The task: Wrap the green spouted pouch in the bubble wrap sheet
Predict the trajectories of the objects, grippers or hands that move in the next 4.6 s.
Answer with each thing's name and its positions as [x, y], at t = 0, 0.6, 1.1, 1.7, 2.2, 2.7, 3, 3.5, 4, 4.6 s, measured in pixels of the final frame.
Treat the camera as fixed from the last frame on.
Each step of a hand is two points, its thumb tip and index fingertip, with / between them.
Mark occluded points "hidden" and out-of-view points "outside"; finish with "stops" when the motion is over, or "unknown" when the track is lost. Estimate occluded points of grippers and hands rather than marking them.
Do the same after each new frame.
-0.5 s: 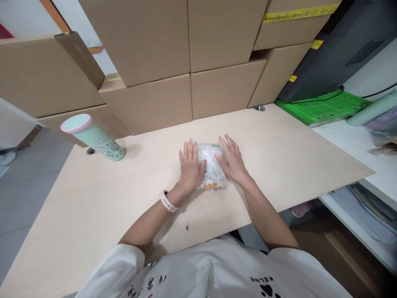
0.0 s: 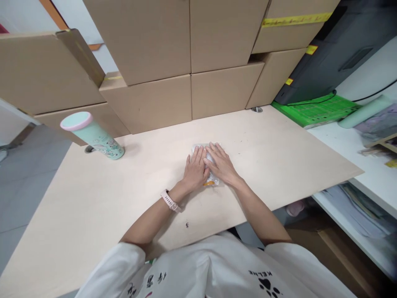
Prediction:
green spouted pouch: [206, 163] [211, 164] [208, 158] [206, 164] [190, 162] [195, 162] [186, 161] [175, 165] [192, 182] [196, 186]
clear bubble wrap sheet: [206, 165] [211, 165] [228, 144] [225, 147] [224, 149] [229, 153] [229, 155] [241, 163] stops
left hand: [209, 167]/[208, 151] [200, 160]/[196, 149] [192, 154]/[187, 147] [214, 183]/[219, 166] [176, 152]/[179, 137] [194, 160]/[190, 147] [188, 148]/[178, 140] [170, 163]/[163, 149] [193, 216]/[190, 197] [196, 212]/[195, 201]
right hand: [206, 160]/[207, 147] [225, 160]/[221, 146] [235, 149]/[232, 136] [245, 149]/[245, 137] [287, 141]/[301, 131] [205, 167]/[200, 162] [195, 176]/[188, 159] [196, 175]/[192, 174] [205, 193]/[201, 181] [210, 201]/[205, 193]

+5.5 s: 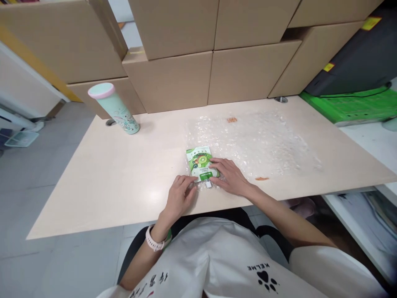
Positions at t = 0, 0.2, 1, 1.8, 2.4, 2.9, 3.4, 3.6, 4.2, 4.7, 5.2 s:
green spouted pouch: [201, 164] [201, 165] [217, 159] [226, 159] [244, 154] [247, 152] [247, 148] [242, 151] [241, 154] [239, 157] [236, 159]
clear bubble wrap sheet: [249, 149] [249, 147] [256, 147] [257, 145] [262, 150] [263, 149] [240, 151] [235, 150] [233, 153] [233, 154] [226, 161]
left hand: [194, 186]/[198, 180] [189, 182]/[189, 173] [222, 174]/[216, 158] [220, 168]/[206, 158] [254, 173]/[265, 163] [265, 181]/[267, 172] [254, 160]/[252, 144] [260, 172]/[266, 156] [253, 177]/[259, 157] [244, 179]/[252, 176] [240, 157]/[244, 149]
right hand: [210, 178]/[208, 168] [210, 180]/[204, 163] [229, 163]/[216, 162] [243, 161]/[232, 157] [247, 166]/[245, 164] [265, 161]/[257, 157] [246, 164]/[239, 160] [248, 169]/[244, 170] [262, 162]/[262, 169] [257, 161]/[252, 161] [244, 162]/[248, 160]

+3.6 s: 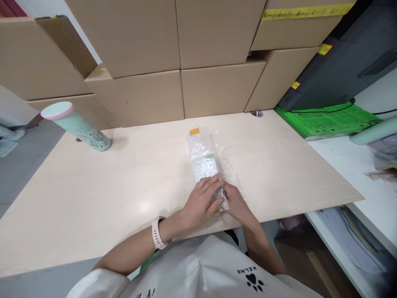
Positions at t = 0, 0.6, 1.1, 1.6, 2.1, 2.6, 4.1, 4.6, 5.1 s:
green spouted pouch: [207, 174] [207, 177] [207, 178] [198, 184] [203, 179] [194, 172] [194, 171] [190, 177] [192, 174]
clear bubble wrap sheet: [210, 166] [208, 169] [208, 170] [196, 180] [204, 188] [196, 177] [195, 167] [201, 163] [212, 157]
left hand: [221, 199]/[227, 182] [218, 202]/[222, 181] [210, 204]/[218, 200] [199, 184]/[204, 175] [167, 164]/[197, 162] [189, 169]/[178, 150] [190, 174]/[183, 159] [187, 171]/[179, 156] [199, 187]/[191, 160]
right hand: [213, 194]/[210, 193] [226, 186]/[227, 193] [223, 184]/[222, 181] [206, 188]/[214, 184] [213, 182]/[223, 181] [196, 176]/[193, 156] [205, 165]/[208, 151] [215, 159]/[212, 156] [224, 164]/[220, 163]

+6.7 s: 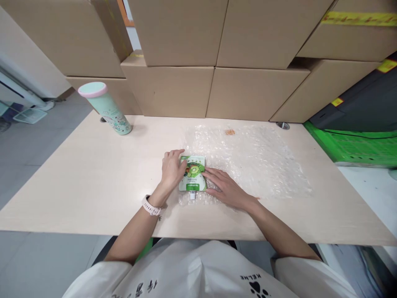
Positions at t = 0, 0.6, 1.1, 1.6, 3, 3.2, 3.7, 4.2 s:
green spouted pouch: [193, 174] [194, 178] [194, 179] [195, 175] [218, 175] [216, 175] [217, 175] [213, 171]
clear bubble wrap sheet: [243, 163] [243, 163] [243, 163] [243, 163] [255, 170] [254, 169] [254, 170] [249, 168]
left hand: [185, 160]/[185, 151] [191, 160]/[190, 154] [177, 158]/[175, 151] [181, 160]/[181, 150] [220, 195]/[228, 188] [208, 177]/[207, 164] [207, 182]/[209, 167] [217, 182]/[209, 161]
right hand: [207, 190]/[200, 174] [205, 192]/[199, 174] [206, 193]/[200, 178] [206, 191]/[201, 177] [232, 180]/[226, 179] [227, 181]/[219, 172] [223, 178]/[225, 171] [220, 178]/[215, 175]

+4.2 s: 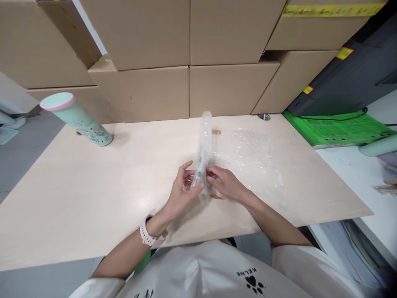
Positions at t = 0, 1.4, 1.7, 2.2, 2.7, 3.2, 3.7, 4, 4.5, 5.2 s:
green spouted pouch: [200, 172] [207, 172] [209, 174] [206, 173] [206, 173] [201, 192] [199, 173] [198, 172] [199, 173] [202, 168]
clear bubble wrap sheet: [234, 164] [209, 161] [211, 164] [206, 163] [205, 166] [202, 191] [200, 176] [198, 175] [200, 176] [200, 149]
left hand: [204, 183]/[194, 163] [218, 201]/[224, 182] [217, 199]/[222, 185] [218, 199]/[219, 176] [222, 209]/[223, 189] [175, 166]/[193, 159] [195, 170]/[189, 156] [199, 179]/[197, 157] [193, 173]/[187, 158] [189, 171]/[180, 155]
right hand: [209, 177]/[203, 176] [209, 187]/[205, 188] [232, 166]/[240, 170] [218, 177]/[216, 182] [214, 173]/[217, 171] [214, 196]/[207, 182] [209, 170]/[215, 160] [203, 180]/[197, 162] [211, 166]/[209, 158] [213, 166]/[213, 155]

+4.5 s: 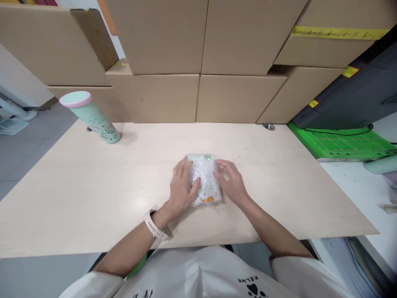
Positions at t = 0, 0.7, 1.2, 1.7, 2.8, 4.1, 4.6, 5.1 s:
green spouted pouch: [203, 175] [206, 170] [195, 179] [200, 180] [195, 172] [196, 179] stops
clear bubble wrap sheet: [203, 179] [205, 152] [210, 168] [215, 163] [228, 160] [238, 169] [239, 169] [222, 163]
left hand: [197, 176]/[192, 160] [194, 173]/[186, 157] [201, 176]/[204, 164] [213, 197]/[207, 169] [198, 177]/[192, 177] [185, 183]/[185, 171] [183, 177]/[184, 170] [208, 204]/[215, 185]
right hand: [215, 170]/[214, 162] [217, 170]/[218, 159] [220, 173]/[214, 173] [238, 165]/[231, 168] [211, 180]/[206, 177] [200, 176]/[207, 175] [200, 182]/[199, 184] [205, 184]/[207, 188]

